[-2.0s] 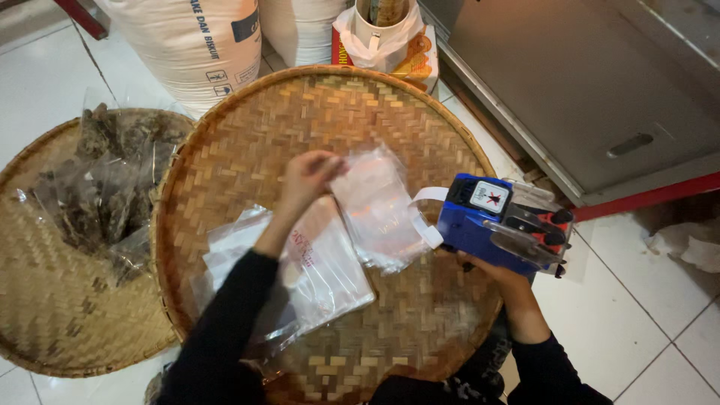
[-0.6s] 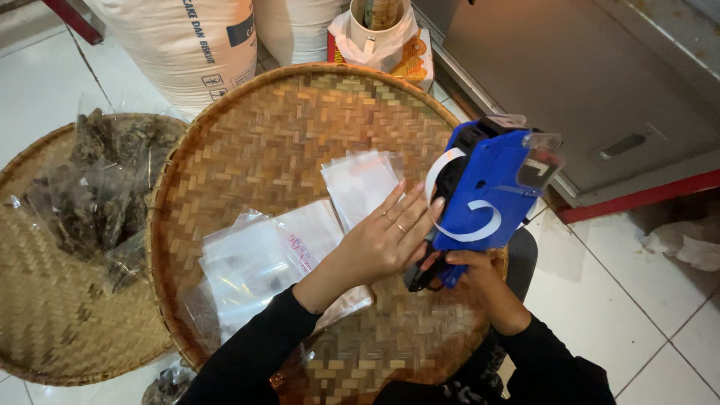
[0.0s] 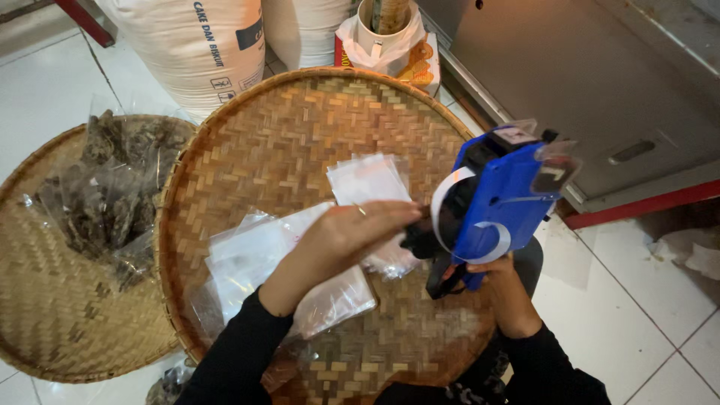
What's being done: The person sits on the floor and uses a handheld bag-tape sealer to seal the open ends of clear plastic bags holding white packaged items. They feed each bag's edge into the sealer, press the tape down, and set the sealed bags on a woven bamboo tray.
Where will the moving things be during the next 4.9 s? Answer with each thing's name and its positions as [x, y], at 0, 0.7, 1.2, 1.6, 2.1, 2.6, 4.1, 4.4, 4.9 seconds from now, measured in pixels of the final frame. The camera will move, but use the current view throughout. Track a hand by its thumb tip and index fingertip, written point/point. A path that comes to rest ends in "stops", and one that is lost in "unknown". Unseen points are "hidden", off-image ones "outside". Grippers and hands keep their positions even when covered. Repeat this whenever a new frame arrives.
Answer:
blue handheld label gun with white tape: [495, 200] [482, 202] [498, 247] [434, 184] [399, 165] [391, 170] [386, 174] stops
left hand: [398, 235]/[415, 215] [381, 207]/[385, 181] [456, 257]/[437, 202] [412, 214]/[387, 157] [376, 186]/[359, 142] [377, 193]/[363, 151] [380, 196]/[362, 158] [381, 192]/[358, 157] [377, 188]/[364, 161]
right hand: [457, 243]/[443, 234] [458, 251]/[452, 235] [439, 267]/[430, 245] [581, 211]/[581, 202] [458, 180]/[454, 157] [454, 154]/[437, 147] [419, 174]/[409, 163] [419, 176]/[410, 166] [415, 158]/[425, 133]

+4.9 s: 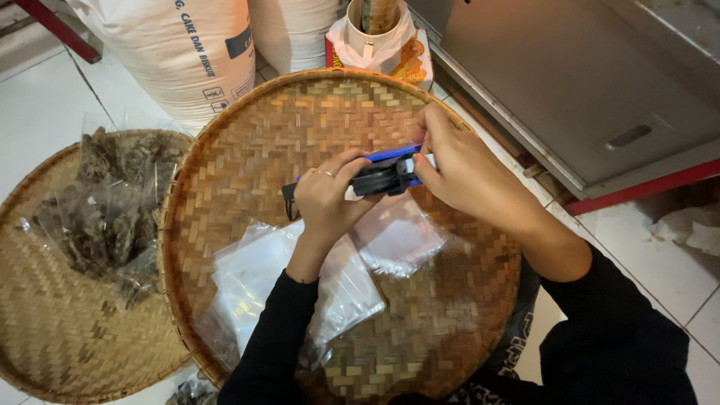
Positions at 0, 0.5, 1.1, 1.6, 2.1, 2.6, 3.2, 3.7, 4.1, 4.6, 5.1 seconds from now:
blue handheld label gun with white tape: [385, 172] [386, 169] [398, 168] [399, 171] [397, 172] [405, 175] [404, 174] [402, 174] [405, 175] [406, 175] [413, 174]
left hand: [378, 189]/[363, 163] [388, 186]/[362, 164] [400, 190]/[381, 141] [400, 196]/[378, 138] [400, 199]/[377, 137] [402, 200]/[381, 140] [404, 199]/[381, 139] [403, 200]/[379, 138] [405, 200]/[384, 142] [406, 199]/[389, 144] [405, 198]/[388, 146]
right hand: [415, 157]/[423, 131] [412, 150]/[415, 126] [417, 136]/[421, 121] [439, 172]/[428, 155] [432, 173]/[423, 154] [448, 181]/[445, 157] [447, 166]/[442, 157] [442, 173]/[442, 165] [447, 180]/[443, 158] [454, 177]/[451, 157] [438, 210]/[468, 113]

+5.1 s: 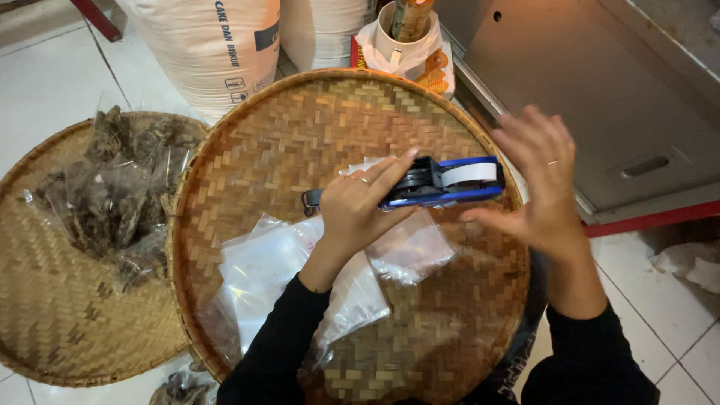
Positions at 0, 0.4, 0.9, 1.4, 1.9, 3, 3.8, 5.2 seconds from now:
blue handheld label gun with white tape: [430, 183] [431, 186] [436, 190] [434, 190] [448, 183] [508, 203] [426, 172] [423, 177]
left hand: [419, 206]/[410, 153] [420, 202]/[398, 183] [425, 214]/[408, 183] [422, 217]/[403, 200] [425, 218]/[405, 194] [419, 243]/[409, 241] [390, 183]/[388, 199] [411, 212]/[406, 217]
right hand: [452, 221]/[494, 127] [445, 204]/[463, 161] [453, 219]/[472, 170] [448, 224]/[468, 176] [530, 184]/[539, 116] [607, 211]/[584, 151] [472, 173]/[496, 145] [421, 208]/[423, 192]

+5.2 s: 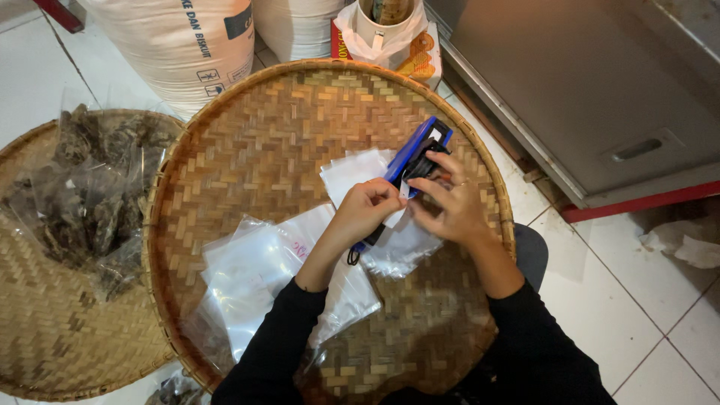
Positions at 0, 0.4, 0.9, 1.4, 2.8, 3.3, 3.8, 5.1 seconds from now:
left hand: [401, 203]/[396, 208] [420, 209]/[403, 189] [402, 178]/[405, 164] [413, 183]/[417, 175] [411, 184]/[415, 178] [420, 192]/[417, 182] [421, 199]/[416, 181] [414, 195]/[418, 184]
right hand: [412, 199]/[412, 182] [431, 183]/[429, 176] [427, 184]/[429, 179] [429, 181]/[431, 177] [431, 181]/[433, 179] [430, 181]/[435, 179] [429, 185]/[434, 182] [426, 212]/[427, 213]

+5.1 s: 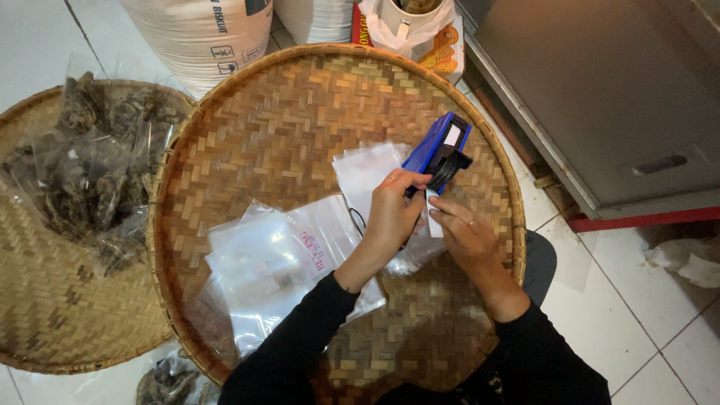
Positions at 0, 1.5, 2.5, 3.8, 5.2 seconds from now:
left hand: [424, 193]/[430, 182] [439, 195]/[441, 184] [434, 209]/[452, 181] [442, 199]/[445, 188] [445, 198]/[448, 191]
right hand: [435, 211]/[437, 213] [457, 188]/[461, 193] [465, 183]/[473, 184] [456, 194]/[465, 195] [464, 188]/[471, 189]

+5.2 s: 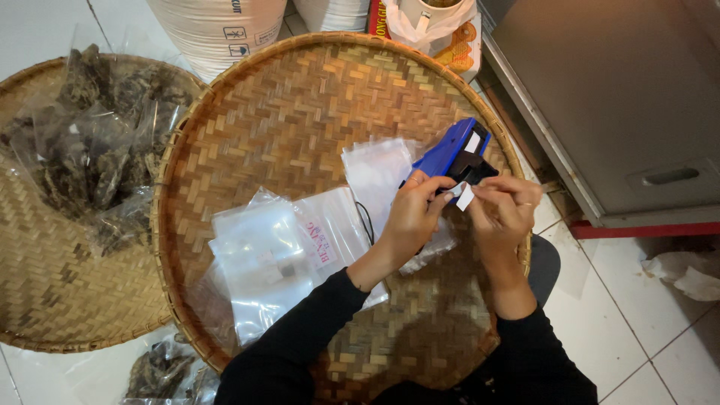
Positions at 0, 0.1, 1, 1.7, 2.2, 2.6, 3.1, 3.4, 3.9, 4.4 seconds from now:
blue handheld label gun with white tape: [452, 162] [452, 162] [444, 162] [440, 162] [437, 167] [435, 166] [432, 168] [429, 168] [426, 177] [400, 169]
left hand: [452, 197]/[455, 190] [452, 195]/[455, 189] [424, 198]/[420, 168] [435, 207]/[421, 173] [419, 181]/[402, 157] [418, 181]/[403, 158] [420, 182]/[395, 153] [423, 188]/[393, 158] [420, 182]/[390, 152] [398, 174]/[388, 155]
right hand: [471, 188]/[479, 189] [470, 185]/[481, 185] [450, 185]/[457, 185] [452, 184]/[460, 183] [441, 193]/[458, 190] [435, 203]/[452, 187] [449, 208]/[452, 190] [446, 210]/[439, 191] [456, 195]/[459, 190] [416, 210]/[404, 215]

